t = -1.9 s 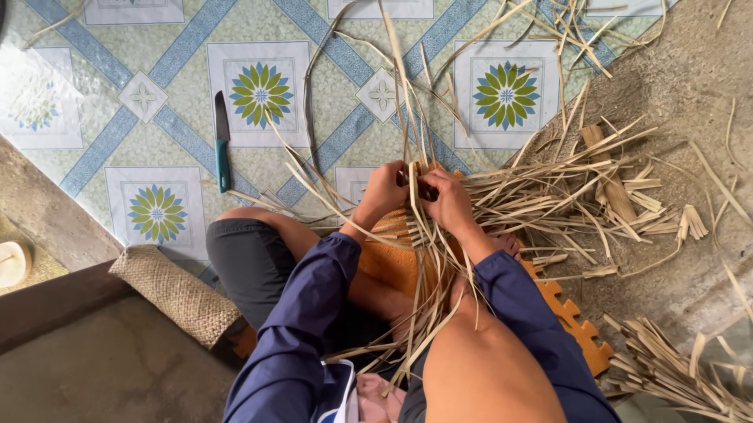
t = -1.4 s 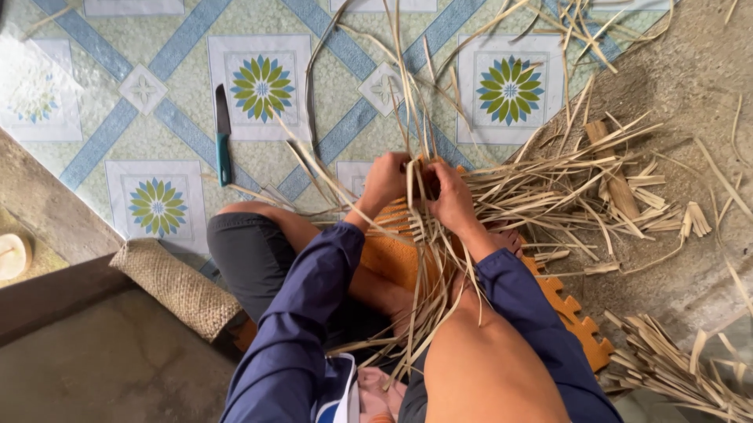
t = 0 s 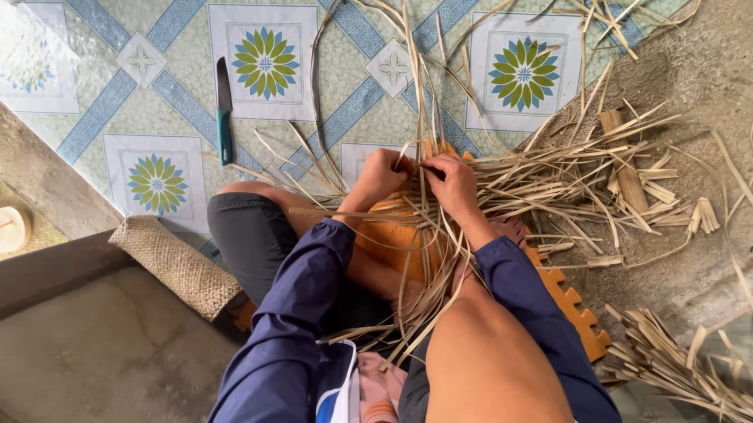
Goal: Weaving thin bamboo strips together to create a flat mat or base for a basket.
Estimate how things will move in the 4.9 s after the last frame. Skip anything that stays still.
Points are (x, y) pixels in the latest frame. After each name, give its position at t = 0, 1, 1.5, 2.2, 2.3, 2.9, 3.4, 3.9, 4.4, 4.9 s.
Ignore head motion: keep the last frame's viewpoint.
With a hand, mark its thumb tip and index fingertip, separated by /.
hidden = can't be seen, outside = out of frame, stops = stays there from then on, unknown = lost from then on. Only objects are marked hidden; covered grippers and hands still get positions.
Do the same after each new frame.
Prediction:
left hand: (407, 176)/(412, 173) (418, 176)/(416, 169) (432, 164)/(415, 164) (436, 169)/(429, 164) (437, 168)/(427, 167) (440, 171)/(436, 168) (442, 166)/(440, 162) stops
right hand: (423, 170)/(420, 166) (462, 149)/(439, 142) (441, 177)/(435, 172) (443, 163)/(444, 159) (445, 182)/(444, 176) (454, 179)/(448, 174) (451, 187)/(442, 174) (449, 167)/(446, 159) (450, 174)/(451, 169) (449, 194)/(448, 175)

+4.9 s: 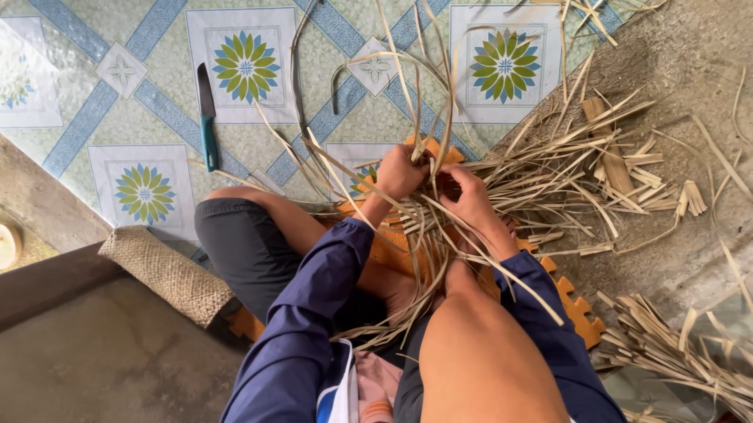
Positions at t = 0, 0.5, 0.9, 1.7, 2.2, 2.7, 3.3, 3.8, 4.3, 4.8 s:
partly woven bamboo strip mat: (424, 211) (422, 211) (418, 206) (412, 189) (402, 183) (397, 187) (399, 188) (404, 186) (420, 193) (430, 195)
left hand: (432, 169)/(429, 161) (437, 168)/(427, 158) (433, 153)/(423, 153) (403, 138)/(391, 115) (348, 109)/(348, 97) (378, 203)/(375, 180) (372, 200)/(374, 163) (390, 155)/(384, 145) (404, 158)/(396, 162) (428, 163)/(422, 158)
right hand: (439, 192)/(436, 173) (519, 197)/(436, 128) (415, 191)/(409, 174) (420, 191)/(419, 188) (394, 177)/(398, 171) (390, 176)/(395, 170) (392, 175)/(395, 170) (396, 176)/(398, 170) (436, 160)/(440, 156) (476, 130)/(477, 127)

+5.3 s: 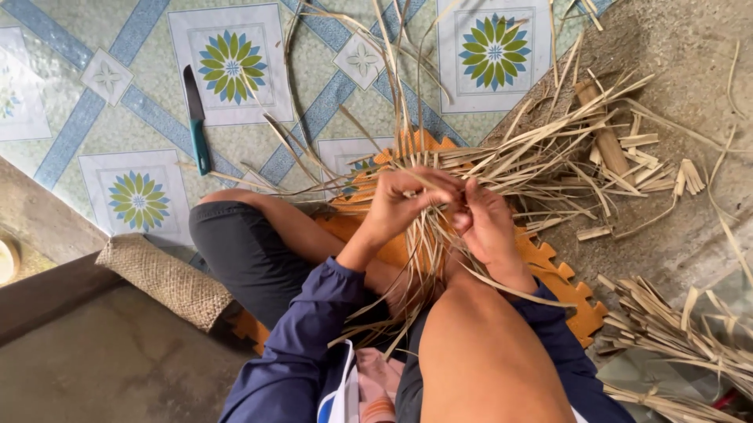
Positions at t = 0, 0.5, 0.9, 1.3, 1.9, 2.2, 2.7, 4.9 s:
single long bamboo strip: (453, 192) (440, 176) (445, 161) (435, 167) (456, 147) (460, 162) (457, 164) (373, 91)
left hand: (452, 195)/(453, 195) (245, 191)/(257, 200) (153, 190)/(167, 184) (120, 188)/(104, 171) (437, 170)/(443, 175) (439, 184)/(444, 182) (327, 193)/(330, 186) (354, 147)/(357, 136)
right hand: (474, 178)/(454, 183) (673, 130)/(660, 124) (728, 134)/(726, 121) outside (470, 163)/(476, 125) (485, 147)/(486, 140) (702, 123)/(704, 115) (612, 191)/(605, 174)

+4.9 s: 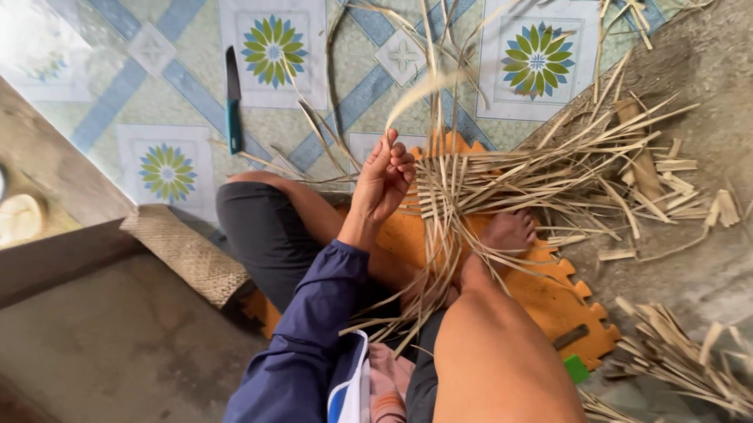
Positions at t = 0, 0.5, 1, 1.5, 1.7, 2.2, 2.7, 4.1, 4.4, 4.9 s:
single long bamboo strip: (418, 89) (510, 151) (495, 157) (482, 158) (479, 161) (483, 148) (481, 151) (471, 153) (459, 153) (452, 153)
left hand: (392, 144)/(397, 133) (456, 166)/(462, 162) (454, 156)/(472, 149) (456, 154)/(467, 151) (459, 153)/(469, 152) (467, 144)/(464, 144) (395, 30)/(405, 29) (450, 151)/(445, 149) (449, 150)/(442, 153) (441, 152)/(440, 153)
right hand: (658, 211)/(652, 194) (487, 151)/(484, 150) (477, 163)/(478, 168) (473, 166)/(479, 164) (471, 161)/(476, 160) (476, 155)/(477, 156) (469, 155)/(476, 154) (484, 154)/(488, 151) (467, 166)/(462, 152) (462, 152)/(459, 148)

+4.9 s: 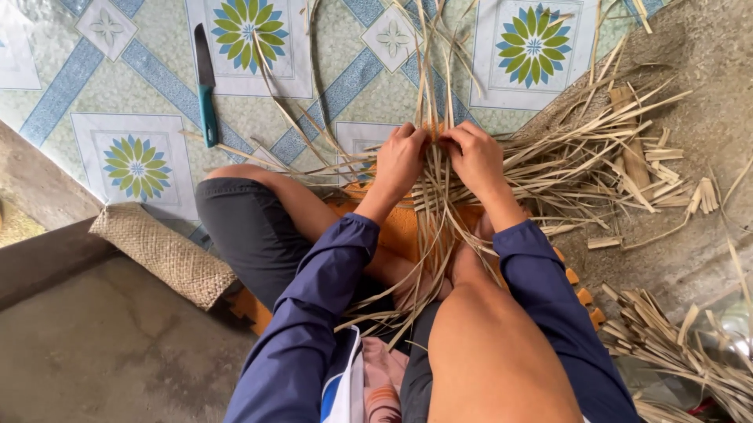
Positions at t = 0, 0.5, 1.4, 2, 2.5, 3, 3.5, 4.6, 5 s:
left hand: (424, 142)/(423, 144) (428, 144)/(414, 120) (430, 146)/(432, 148) (426, 144)/(435, 145) (431, 141)/(428, 140) (433, 144)/(426, 139) (434, 148)/(428, 144) (426, 145)/(431, 150) (430, 147)/(432, 152)
right hand: (445, 143)/(443, 139) (448, 146)/(440, 146) (438, 148)/(437, 137) (435, 160)/(437, 157) (443, 160)/(440, 146) (440, 158)/(437, 148) (440, 139)/(440, 133) (452, 146)/(454, 142) (456, 159)/(449, 156)

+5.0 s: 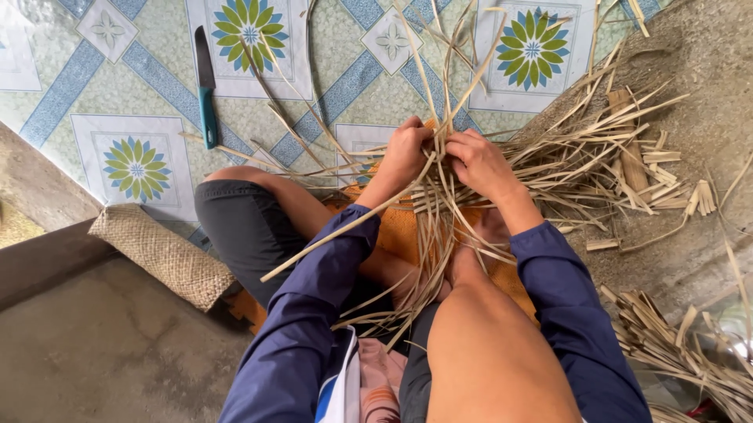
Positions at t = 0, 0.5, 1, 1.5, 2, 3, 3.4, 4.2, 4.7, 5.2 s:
left hand: (427, 145)/(430, 151) (430, 144)/(432, 151) (432, 146)/(429, 150) (434, 147)/(429, 145) (438, 145)/(432, 148) (439, 146)/(434, 140) (438, 146)/(431, 140) (440, 143)/(430, 141) (435, 146)/(427, 136) (446, 139)/(426, 124)
right hand: (454, 157)/(447, 154) (448, 156)/(452, 148) (447, 154)/(445, 147) (446, 137)/(450, 124) (452, 132)/(451, 122) (456, 145)/(454, 141) (450, 130)/(452, 117) (458, 162)/(464, 166) (426, 173)/(434, 162) (683, 24)/(566, 6)

